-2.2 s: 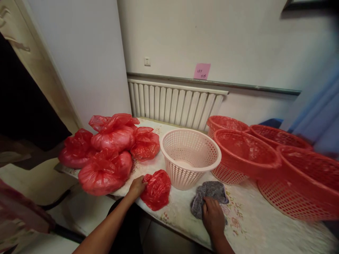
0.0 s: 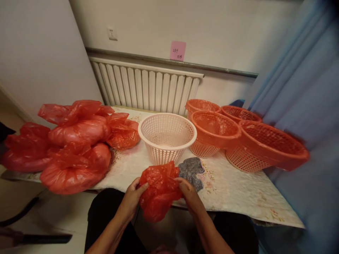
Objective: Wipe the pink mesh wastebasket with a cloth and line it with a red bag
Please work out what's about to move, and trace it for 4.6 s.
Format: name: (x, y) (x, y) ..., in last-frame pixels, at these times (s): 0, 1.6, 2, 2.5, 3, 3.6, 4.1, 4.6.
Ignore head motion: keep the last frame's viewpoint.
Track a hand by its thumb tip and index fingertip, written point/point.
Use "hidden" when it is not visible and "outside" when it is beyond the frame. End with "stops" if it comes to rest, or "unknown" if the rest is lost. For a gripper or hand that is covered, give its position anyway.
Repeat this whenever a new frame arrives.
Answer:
empty red plastic bag: (159, 189) (163, 188) (161, 188) (164, 191) (171, 189) (180, 194) (177, 187) (179, 198)
right hand: (178, 183)/(173, 182) (206, 175)/(207, 174) (220, 176)/(214, 169) (220, 176)/(211, 172) (226, 177)/(207, 171) (211, 182)/(203, 176) (213, 181)/(212, 180) (202, 176)/(200, 176)

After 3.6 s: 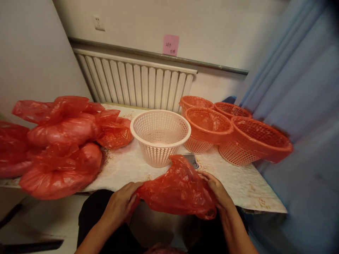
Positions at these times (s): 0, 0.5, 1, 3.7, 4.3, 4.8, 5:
empty red plastic bag: (175, 191) (172, 184) (174, 195) (166, 198) (164, 187) (187, 187) (184, 188)
left hand: (137, 192)/(145, 185) (127, 191)/(135, 186) (132, 193)/(142, 191) (133, 195)/(133, 187) (137, 193)/(137, 186) (163, 206)/(162, 202) (165, 214)/(164, 210)
right hand: (206, 178)/(198, 172) (207, 177)/(206, 175) (197, 172)/(195, 172) (195, 183)/(193, 177) (199, 190)/(198, 185) (166, 200)/(161, 192) (173, 192)/(170, 193)

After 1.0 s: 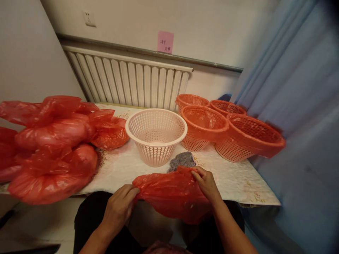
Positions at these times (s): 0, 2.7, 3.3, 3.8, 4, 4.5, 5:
empty red plastic bag: (172, 194) (164, 197) (162, 187) (185, 185) (182, 187) (170, 196) (179, 198)
left hand: (129, 195)/(139, 191) (131, 196)/(130, 188) (135, 194)/(134, 187) (161, 206)/(160, 202) (163, 214)/(162, 210) (146, 217)/(144, 215) (162, 215)/(162, 210)
right hand: (194, 171)/(192, 171) (193, 181)/(190, 175) (197, 188)/(195, 183) (164, 199)/(158, 192) (170, 191)/(168, 192) (228, 160)/(223, 164) (189, 204)/(178, 195)

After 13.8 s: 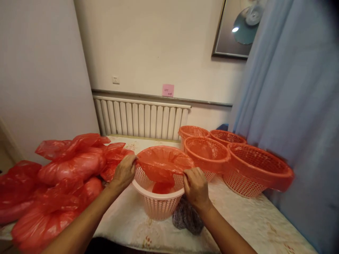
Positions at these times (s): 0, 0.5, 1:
empty red plastic bag: (163, 167) (162, 173) (163, 172)
left hand: (134, 161)/(139, 162) (124, 183)/(131, 180) (129, 186)/(135, 186)
right hand: (186, 174)/(183, 176) (181, 205)/(175, 205) (178, 203)/(175, 207)

